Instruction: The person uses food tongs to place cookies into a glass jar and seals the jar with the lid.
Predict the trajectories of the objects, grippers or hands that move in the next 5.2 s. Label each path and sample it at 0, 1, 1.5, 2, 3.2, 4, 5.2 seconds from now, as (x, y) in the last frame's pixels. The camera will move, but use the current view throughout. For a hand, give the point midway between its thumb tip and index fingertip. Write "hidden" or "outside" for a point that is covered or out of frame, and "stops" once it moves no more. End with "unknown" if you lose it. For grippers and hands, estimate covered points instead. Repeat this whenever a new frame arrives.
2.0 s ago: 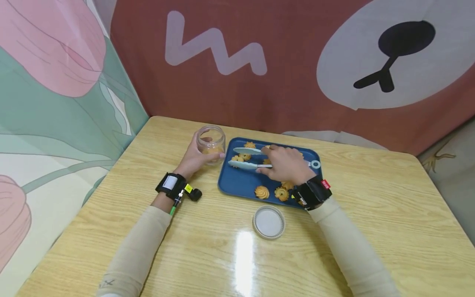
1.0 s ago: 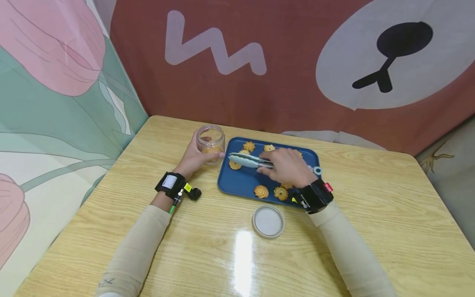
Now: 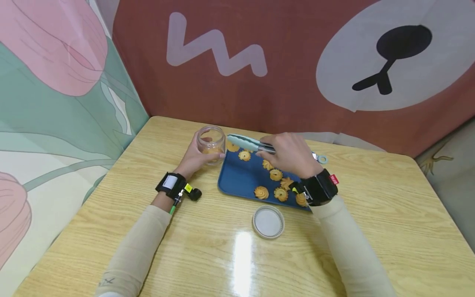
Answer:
light blue food tongs: (266, 148) (245, 135) (245, 134) (253, 137) (292, 183) (293, 188) (293, 188)
right hand: (260, 150) (239, 135) (239, 135) (247, 138) (286, 185) (287, 190) (287, 192)

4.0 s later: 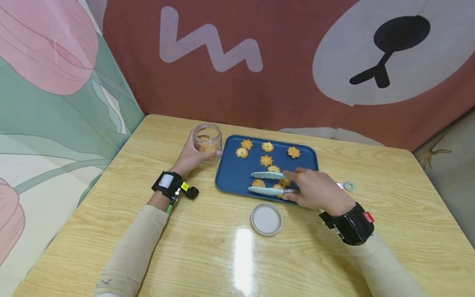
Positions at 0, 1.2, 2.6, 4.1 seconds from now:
light blue food tongs: (291, 184) (291, 185) (275, 153) (245, 129)
round swirled cookie: (258, 186) (256, 188) (239, 154) (210, 129)
right hand: (285, 186) (284, 189) (269, 158) (237, 133)

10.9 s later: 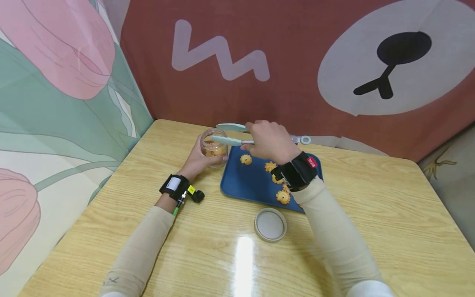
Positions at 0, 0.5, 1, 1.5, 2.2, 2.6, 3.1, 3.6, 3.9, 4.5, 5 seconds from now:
light blue food tongs: (254, 136) (260, 138) (273, 150) (272, 159) (271, 164) (271, 165) (271, 164) (271, 159) (271, 156) (271, 148) (262, 141)
pale cookie with dark center: (246, 159) (246, 159) (246, 159) (246, 159) (246, 159) (247, 159) (246, 158) (244, 153) (243, 149) (241, 140) (229, 132)
right hand: (246, 142) (252, 143) (266, 151) (268, 160) (266, 164) (266, 166) (265, 164) (265, 162) (265, 157) (265, 151) (255, 144)

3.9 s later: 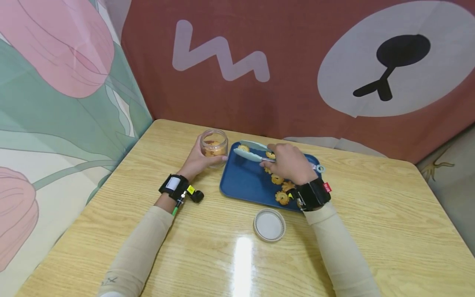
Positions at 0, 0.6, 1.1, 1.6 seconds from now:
light blue food tongs: (271, 157) (271, 148) (262, 142) (249, 140)
pale cookie with dark center: (243, 149) (241, 140) (229, 132) (216, 133)
right hand: (265, 158) (265, 152) (255, 145) (241, 143)

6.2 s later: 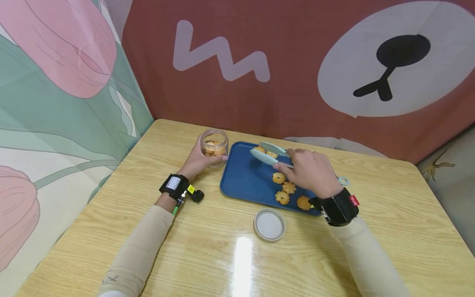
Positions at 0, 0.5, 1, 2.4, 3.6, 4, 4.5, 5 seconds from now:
light blue food tongs: (290, 161) (275, 150) (259, 143) (279, 151) (311, 187) stops
golden star-shaped cookie: (259, 151) (242, 138) (226, 131) (214, 139) stops
right hand: (285, 165) (269, 152) (251, 143) (272, 152) (304, 187) stops

